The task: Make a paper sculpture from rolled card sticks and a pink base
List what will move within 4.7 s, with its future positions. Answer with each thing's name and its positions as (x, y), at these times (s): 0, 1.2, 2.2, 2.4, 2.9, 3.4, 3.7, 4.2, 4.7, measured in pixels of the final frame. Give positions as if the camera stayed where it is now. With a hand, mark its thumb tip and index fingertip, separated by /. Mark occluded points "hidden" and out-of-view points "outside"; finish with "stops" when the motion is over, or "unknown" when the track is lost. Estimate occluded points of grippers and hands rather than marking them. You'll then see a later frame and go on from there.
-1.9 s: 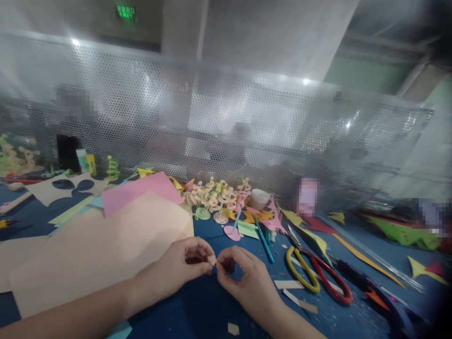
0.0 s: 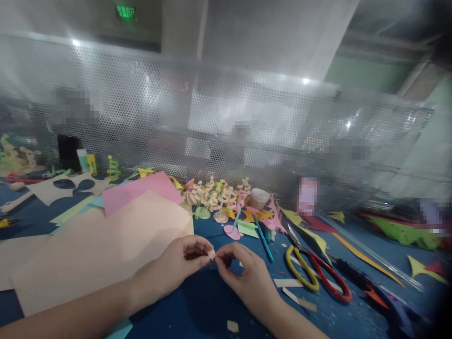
small peach paper star: (212, 254) (212, 254) (215, 263) (212, 255) (212, 251) (211, 253) (214, 252) (210, 254) (210, 255)
left hand: (213, 260)/(215, 256) (215, 262)/(216, 255) (215, 268)/(219, 263) (214, 261)/(216, 255) (214, 249)/(220, 250) (216, 251)/(222, 260) (215, 253)/(220, 252) (214, 262)/(214, 255) (214, 263)/(213, 255)
right hand: (222, 259)/(217, 262) (222, 260)/(218, 263) (224, 264)/(220, 271) (221, 260)/(217, 264) (222, 258)/(217, 260) (219, 260)/(213, 259) (221, 257)/(215, 257) (220, 260)/(216, 261) (220, 259)/(217, 264)

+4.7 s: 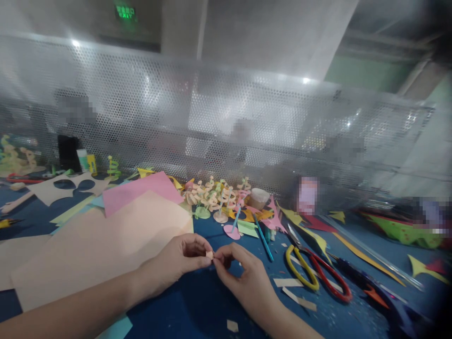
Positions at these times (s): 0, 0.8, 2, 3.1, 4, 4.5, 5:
left hand: (213, 263)/(213, 255) (216, 268)/(218, 257) (213, 263)/(215, 255) (215, 264)/(217, 251) (213, 260)/(214, 254) (215, 261)/(215, 264) (212, 255)/(210, 261)

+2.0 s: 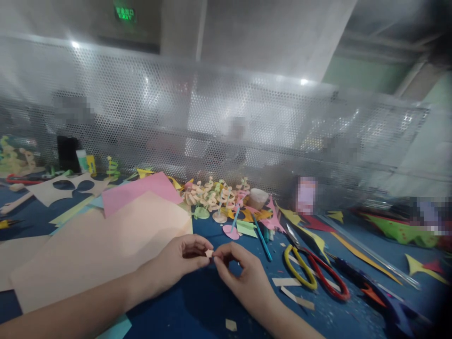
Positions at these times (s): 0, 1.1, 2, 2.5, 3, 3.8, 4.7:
small peach paper star: (209, 253) (211, 253) (213, 254) (214, 261) (212, 258) (261, 278) (261, 278)
blue rolled stick on round pink base: (232, 229) (232, 229) (232, 229) (232, 229) (232, 229) (237, 222) (226, 249)
left hand: (212, 262)/(214, 255) (214, 263)/(216, 251) (212, 259)/(213, 254) (214, 260)/(214, 264) (211, 255)/(209, 261) (244, 211)/(243, 212) (229, 225)/(234, 226)
right hand: (220, 257)/(216, 260) (220, 260)/(217, 265) (223, 259)/(218, 261) (220, 266)/(219, 267) (216, 256)/(217, 261) (288, 266)/(280, 260) unknown

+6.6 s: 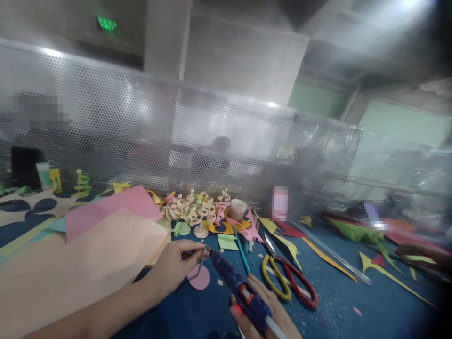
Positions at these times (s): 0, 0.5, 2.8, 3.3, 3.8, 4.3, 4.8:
small peach paper star: (236, 300) (236, 300) (236, 300) (232, 296) (206, 250) (204, 248) (204, 247)
dark blue hot glue gun: (245, 292) (245, 295) (357, 305) stops
right hand: (232, 314)/(230, 284) (233, 313)/(232, 284) (331, 284)/(361, 311) (237, 296)/(236, 298) (210, 252)/(210, 252) (207, 248)/(207, 240) (206, 249)/(204, 248)

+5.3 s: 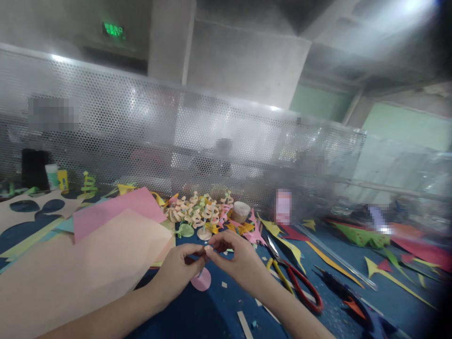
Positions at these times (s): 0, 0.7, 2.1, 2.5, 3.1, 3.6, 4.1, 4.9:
small peach paper star: (208, 249) (201, 238) (216, 250) (217, 244) (177, 227) (151, 248) (151, 248) hidden
blue rolled stick on round pink base: (201, 277) (201, 269) (211, 266) (211, 265) (199, 255) (181, 246) (181, 246) (172, 234)
left hand: (208, 255)/(208, 268) (203, 246)/(208, 245) (205, 264)/(209, 256) (200, 267)/(210, 258) (172, 205)/(179, 211) (183, 197)/(179, 206) (193, 207)/(230, 216) (99, 226)/(94, 223)
right hand: (211, 249)/(210, 247) (207, 262)/(205, 258) (217, 264)/(213, 255) (228, 248)/(225, 243) (290, 211)/(290, 226) (265, 209)/(268, 226) (234, 173)/(214, 223) (176, 235)/(172, 240)

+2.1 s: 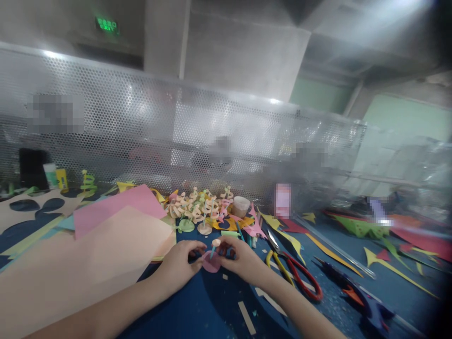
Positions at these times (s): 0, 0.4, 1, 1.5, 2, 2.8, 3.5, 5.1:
small peach paper star: (216, 243) (218, 238) (176, 221) (151, 242) (151, 242) hidden hidden hidden
blue rolled stick on round pink base: (211, 259) (211, 258) (198, 248) (181, 240) (181, 240) (172, 229) (198, 245) (201, 241)
large peach card sheet: (88, 266) (88, 266) (88, 266) (88, 266) (88, 266) (93, 271) (85, 284) (76, 281)
left hand: (205, 257)/(209, 250) (201, 261)/(210, 251) (171, 200)/(178, 206) (182, 191)/(178, 200) (191, 199)/(229, 208) (99, 223)/(94, 220) (95, 239)/(97, 231) (85, 219)/(98, 206)
right hand: (218, 257)/(213, 248) (228, 241)/(226, 236) (290, 203)/(290, 218) (264, 201)/(267, 218) (230, 162)/(211, 212) (176, 230)/(172, 234) (202, 245)/(199, 244) (207, 245)/(209, 240)

